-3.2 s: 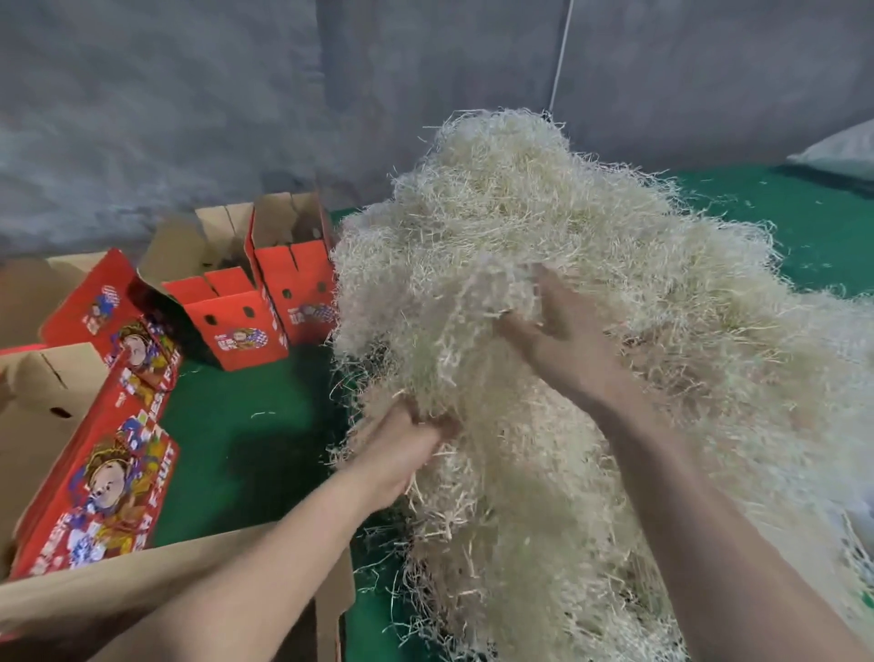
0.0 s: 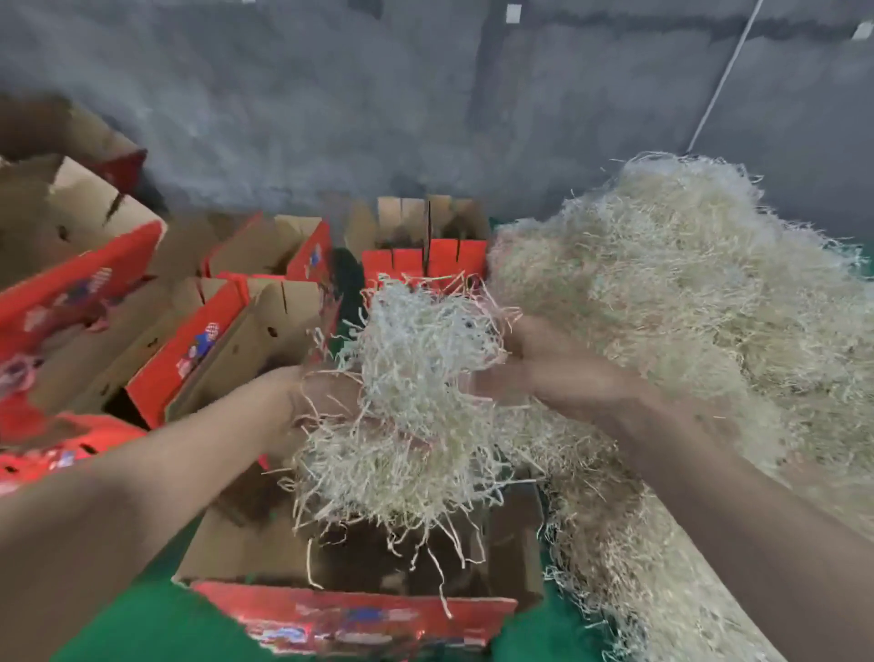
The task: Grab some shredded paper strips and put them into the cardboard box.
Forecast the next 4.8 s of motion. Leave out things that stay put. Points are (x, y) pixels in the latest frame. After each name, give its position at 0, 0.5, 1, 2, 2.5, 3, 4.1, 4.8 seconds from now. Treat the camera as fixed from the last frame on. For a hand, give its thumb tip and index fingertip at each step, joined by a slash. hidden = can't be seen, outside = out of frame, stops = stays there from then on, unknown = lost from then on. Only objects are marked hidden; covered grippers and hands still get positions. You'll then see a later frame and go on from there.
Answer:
bunch of shredded paper strips: (407, 410) (289, 515) (329, 527) (373, 545) (375, 539) (356, 529) stops
right hand: (455, 386)/(451, 322) (362, 523)/(357, 489) (429, 511)/(420, 491) (454, 506)/(435, 496) (379, 543)/(393, 507) (413, 539)/(428, 511) (457, 515)/(448, 515) (361, 528)/(362, 528)

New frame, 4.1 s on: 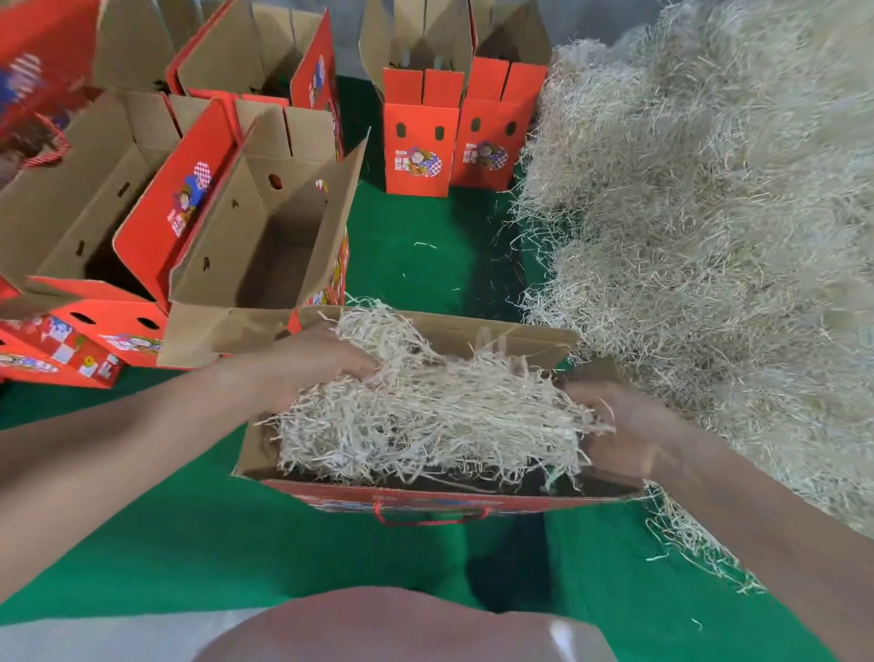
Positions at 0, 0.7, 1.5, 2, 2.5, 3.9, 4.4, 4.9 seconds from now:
bunch of shredded paper strips: (430, 410) (441, 409) (453, 411) (429, 424) (424, 456) (429, 454) (429, 451) (418, 472)
left hand: (378, 381)/(358, 348) (444, 380)/(448, 373) (385, 384)/(373, 379) (419, 437)/(414, 402) (404, 418)/(396, 425) (375, 477)/(398, 463) (376, 476)/(384, 474) (331, 450)/(330, 450)
right hand: (546, 394)/(534, 393) (457, 409)/(446, 404) (481, 428)/(480, 420) (460, 437)/(460, 424) (435, 430)/(433, 421) (475, 479)/(470, 470) (484, 492)/(477, 487) (406, 441)/(358, 443)

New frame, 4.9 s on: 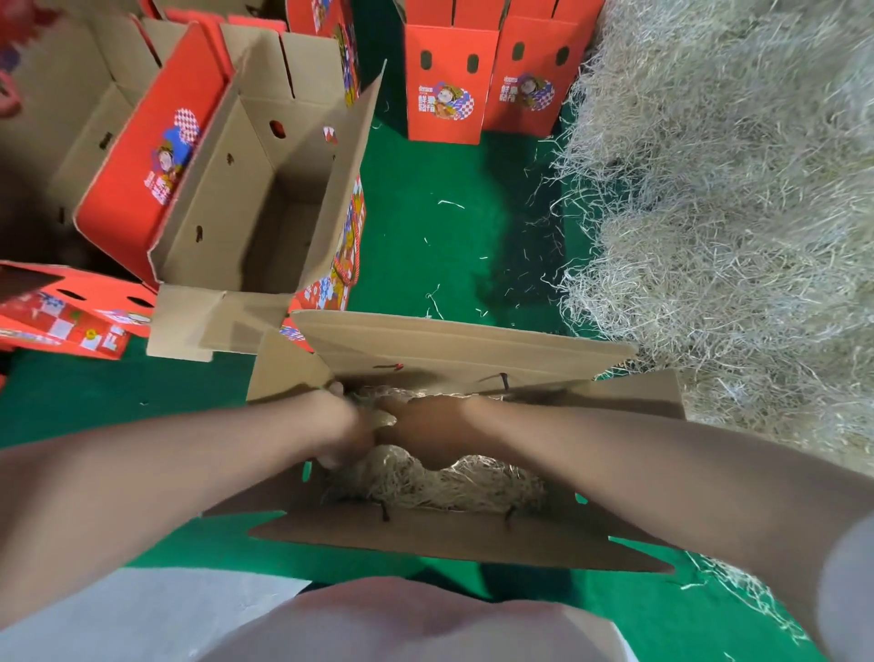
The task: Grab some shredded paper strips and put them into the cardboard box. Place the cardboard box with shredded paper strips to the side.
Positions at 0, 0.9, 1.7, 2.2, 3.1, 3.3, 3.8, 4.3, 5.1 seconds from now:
bunch of shredded paper strips: (430, 471) (425, 448) (436, 462) (437, 458) (595, 398) stops
red cardboard fruit box: (444, 444) (444, 444) (444, 444) (444, 444) (494, 464) (554, 442) (528, 297) (480, 282) (545, 123)
left hand: (337, 446)/(337, 441) (346, 464)/(354, 434) (375, 419)/(382, 418) (399, 487)/(411, 463) (509, 523)/(444, 526) (595, 575)/(504, 542) (443, 115)/(494, 122) (435, 270)/(423, 211) (501, 54)/(481, 22)
right hand: (418, 439)/(367, 436) (491, 509)/(441, 496) (502, 475)/(500, 471) (494, 491)/(483, 485) (552, 321)/(563, 330) (641, 262)/(638, 261) (698, 208)/(673, 230) (497, 382)/(494, 294) (534, 186)/(493, 106)

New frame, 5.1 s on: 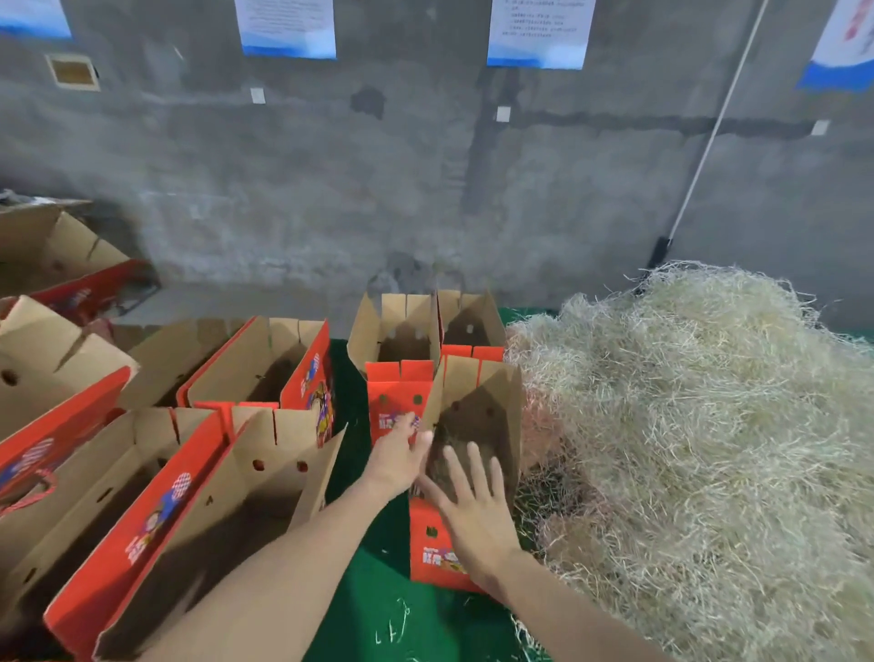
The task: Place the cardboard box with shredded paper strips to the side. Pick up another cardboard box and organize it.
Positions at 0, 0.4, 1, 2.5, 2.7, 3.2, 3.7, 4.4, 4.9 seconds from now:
red cardboard fruit box: (467, 471) (482, 444) (476, 430) stops
red cardboard fruit box: (225, 532) (225, 532) (255, 553) outside outside outside outside outside outside
bunch of shredded paper strips: hidden hidden hidden hidden hidden hidden hidden outside (727, 586)
left hand: (428, 433)/(415, 410) (337, 487)/(339, 444) (265, 521)/(267, 498) (360, 544)/(314, 582) (349, 574)/(305, 612) outside/(372, 618) outside outside/(808, 613) (711, 557)/(667, 524)
right hand: (468, 520)/(427, 464) (496, 463)/(453, 413) (414, 428)/(409, 395) (418, 613)/(406, 621) (413, 617)/(411, 605) (442, 638)/(446, 605) outside/(469, 642) outside outside

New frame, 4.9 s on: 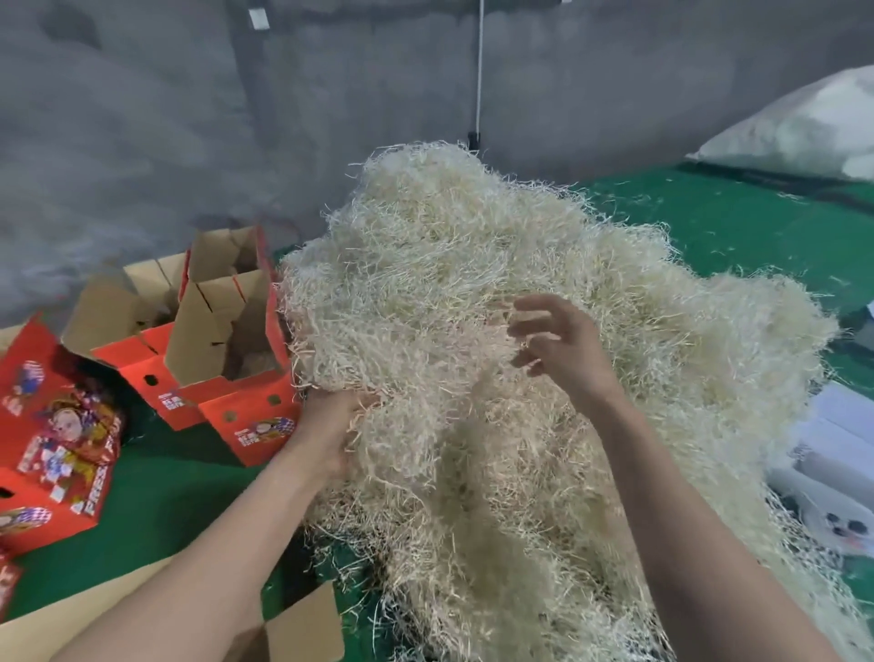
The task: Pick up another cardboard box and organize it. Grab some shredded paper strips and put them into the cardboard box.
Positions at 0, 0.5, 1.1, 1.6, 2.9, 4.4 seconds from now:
bunch of shredded paper strips: (403, 416) (350, 387) (349, 337) (334, 322) (281, 298) (210, 365)
left hand: (375, 400)/(360, 387) (321, 406)/(333, 411) (369, 336)/(376, 333) (329, 314)/(329, 313) (309, 307)/(310, 300) (235, 368)/(170, 375)
right hand: (523, 346)/(510, 305) (392, 401)/(421, 406) (394, 413)/(398, 396) (459, 391)/(451, 292) (466, 425)/(475, 431) (464, 326)/(463, 297)

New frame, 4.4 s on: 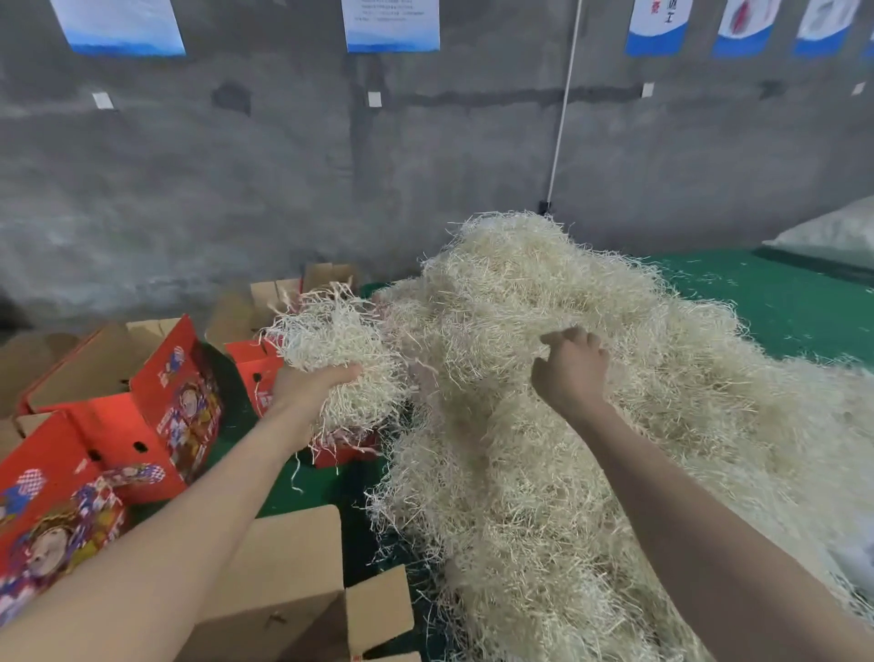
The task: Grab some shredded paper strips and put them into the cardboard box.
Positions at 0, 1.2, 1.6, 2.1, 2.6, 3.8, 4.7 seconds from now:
red cardboard fruit box: (280, 607) outside outside outside outside stops
bunch of shredded paper strips: (341, 362) (207, 609) outside outside outside outside outside
left hand: (365, 366)/(307, 366) outside outside/(122, 639) outside outside outside outside
right hand: (545, 362)/(545, 339) (213, 606)/(229, 542) (246, 660)/(217, 611) outside/(238, 624) (235, 628)/(233, 632) (230, 619)/(267, 591) outside/(270, 641)

